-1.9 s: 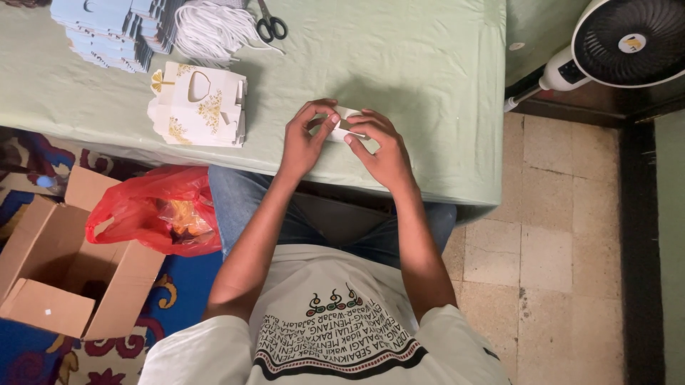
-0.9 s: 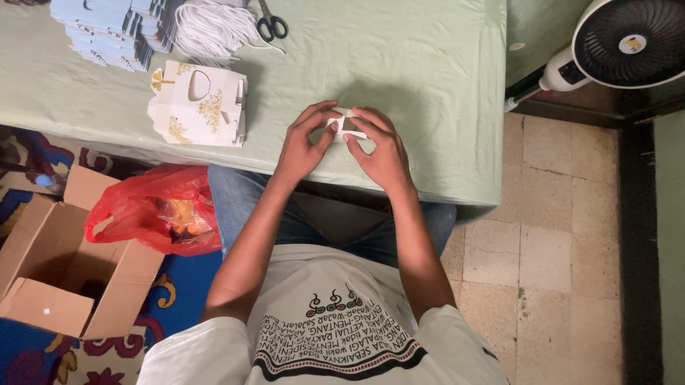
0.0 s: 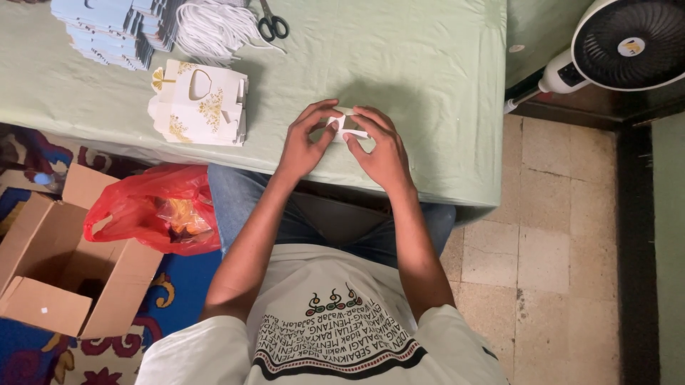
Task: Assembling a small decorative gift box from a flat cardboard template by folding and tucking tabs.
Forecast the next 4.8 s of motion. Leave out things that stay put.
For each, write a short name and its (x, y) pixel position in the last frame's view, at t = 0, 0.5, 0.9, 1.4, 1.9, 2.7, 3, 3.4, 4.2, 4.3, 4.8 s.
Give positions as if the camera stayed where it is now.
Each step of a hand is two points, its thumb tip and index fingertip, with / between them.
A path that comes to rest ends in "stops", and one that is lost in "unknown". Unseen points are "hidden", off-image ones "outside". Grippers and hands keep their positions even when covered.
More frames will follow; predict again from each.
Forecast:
small white and gold cardboard gift box: (345, 124) (345, 124) (345, 124) (344, 126) (344, 126) (359, 78) (360, 79) (360, 80) (355, 105) (353, 110) (350, 109)
left hand: (335, 124)/(342, 116) (332, 128)/(343, 130) (332, 132)/(345, 125) (338, 139)/(345, 126) (338, 140)/(347, 122) (349, 90)/(360, 71) (349, 92)/(360, 74) (352, 94)/(361, 75) (353, 123)/(351, 104) (351, 125)/(350, 105) (347, 124)/(350, 110)
right hand: (345, 137)/(351, 119) (346, 137)/(352, 119) (346, 138)/(351, 120) (346, 140)/(350, 122) (346, 141)/(351, 124) (360, 92)/(363, 73) (361, 93)/(364, 73) (358, 94)/(364, 77) (357, 119)/(361, 102) (353, 124)/(359, 107) (350, 122)/(356, 106)

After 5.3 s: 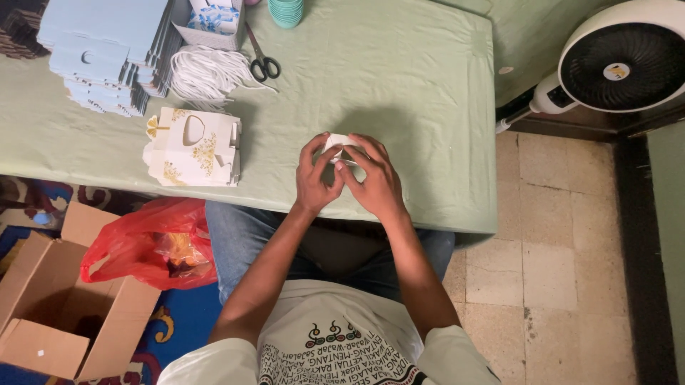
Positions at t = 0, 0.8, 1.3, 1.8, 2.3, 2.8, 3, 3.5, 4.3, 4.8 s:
left hand: (338, 164)/(341, 147) (336, 165)/(341, 153) (336, 167)/(336, 157) (338, 170)/(335, 157) (332, 169)/(340, 158) (330, 168)/(341, 157) (329, 167)/(340, 156) (330, 166)/(338, 154) (343, 166)/(335, 154) (343, 148)/(351, 149)
right hand: (338, 165)/(344, 150) (353, 156)/(346, 152) (354, 158)/(343, 142) (350, 158)/(340, 149) (352, 158)/(341, 149) (353, 156)/(342, 148) (351, 155)/(341, 146) (347, 156)/(337, 149) (350, 168)/(357, 147) (362, 155)/(363, 133)

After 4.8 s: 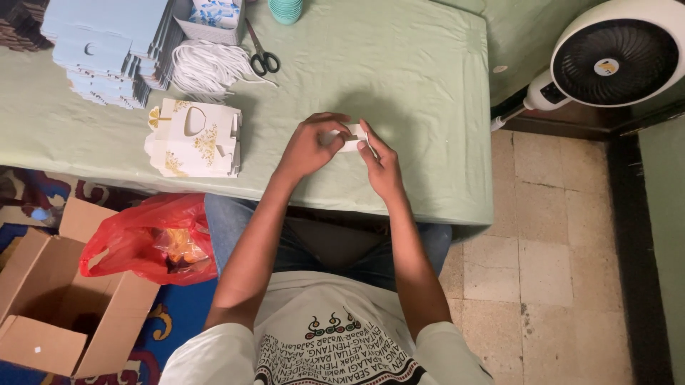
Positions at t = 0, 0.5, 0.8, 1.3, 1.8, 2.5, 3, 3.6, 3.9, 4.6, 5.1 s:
left hand: (342, 135)/(350, 135) (341, 136)/(346, 141) (336, 140)/(352, 133) (338, 136)/(346, 119) (345, 134)/(348, 122) (351, 142)/(354, 128) (352, 145)/(353, 130) (339, 139)/(343, 132) (338, 141)/(346, 132) (350, 133)/(342, 144) (352, 136)/(349, 139)
right hand: (361, 142)/(362, 121) (364, 133)/(357, 115) (359, 134)/(363, 116) (355, 137)/(360, 134) (354, 140)/(357, 128) (359, 145)/(359, 137) (360, 152)/(354, 133) (353, 149)/(357, 127) (360, 143)/(360, 124) stops

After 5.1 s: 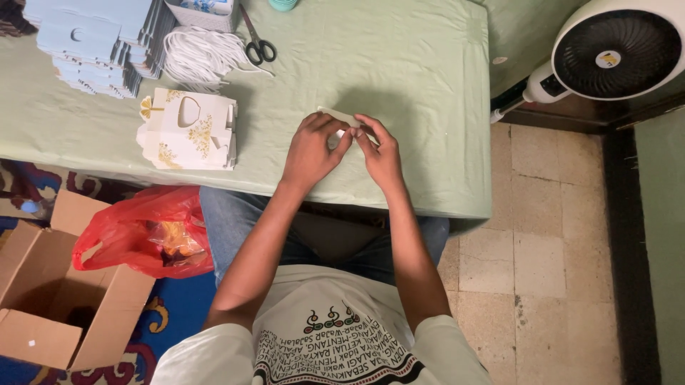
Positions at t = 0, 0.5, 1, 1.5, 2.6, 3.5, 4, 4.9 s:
small white and gold cardboard gift box: (339, 128) (337, 131) (341, 139) (346, 126) (353, 139) stops
left hand: (352, 130)/(348, 133) (348, 139)/(346, 141) (340, 146)/(336, 149) (333, 135)/(339, 131) (336, 129)/(349, 125) (344, 130)/(348, 123) (342, 131)/(350, 125) (351, 147)/(353, 129)
right hand: (357, 130)/(356, 115) (359, 126)/(351, 118) (356, 131)/(339, 125) (358, 136)/(351, 116) (354, 143)/(348, 135) (356, 142)/(349, 135) (353, 141)/(357, 117) (355, 140)/(364, 121)

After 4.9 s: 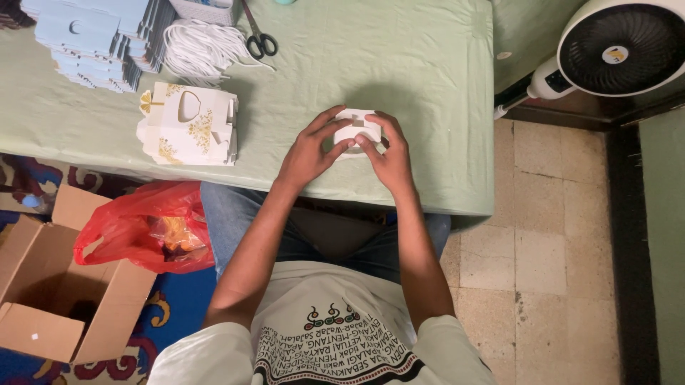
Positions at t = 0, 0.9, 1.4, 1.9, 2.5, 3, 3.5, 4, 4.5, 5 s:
small white and gold cardboard gift box: (356, 130) (358, 135) (358, 134) (355, 132) (355, 137) (351, 143) (346, 139) (353, 136) stops
left hand: (353, 142)/(354, 124) (356, 144)/(350, 126) (358, 140)/(357, 126) (371, 152)/(349, 120) (373, 159)/(356, 123) (351, 169)/(346, 107) (337, 154)/(321, 128) (327, 140)/(330, 124) (340, 140)/(336, 119) (346, 135)/(351, 122)
right hand: (356, 135)/(366, 116) (374, 119)/(369, 113) (372, 125)/(369, 116) (370, 129)/(371, 119) (369, 130)/(367, 121) (376, 130)/(372, 114) (365, 139)/(373, 115) (365, 140)/(377, 126) (363, 146)/(380, 129) (356, 149)/(369, 126)

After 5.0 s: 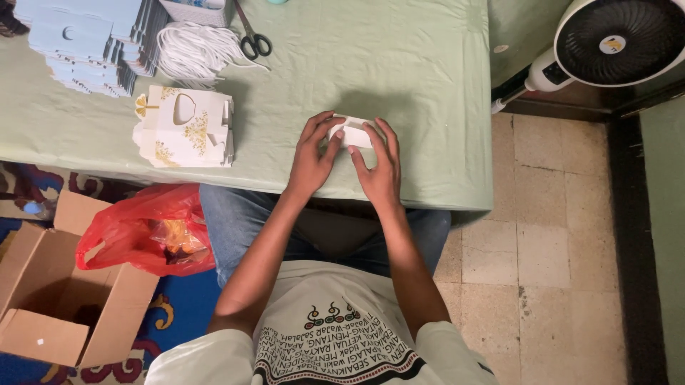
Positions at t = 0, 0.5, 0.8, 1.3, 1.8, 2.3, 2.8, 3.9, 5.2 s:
left hand: (341, 133)/(345, 120) (336, 128)/(345, 118) (334, 126)/(344, 116) (338, 130)/(348, 115) (346, 135)/(357, 117) (346, 133)/(356, 118) (347, 125)/(357, 116) (345, 148)/(349, 113) (346, 149)/(349, 115)

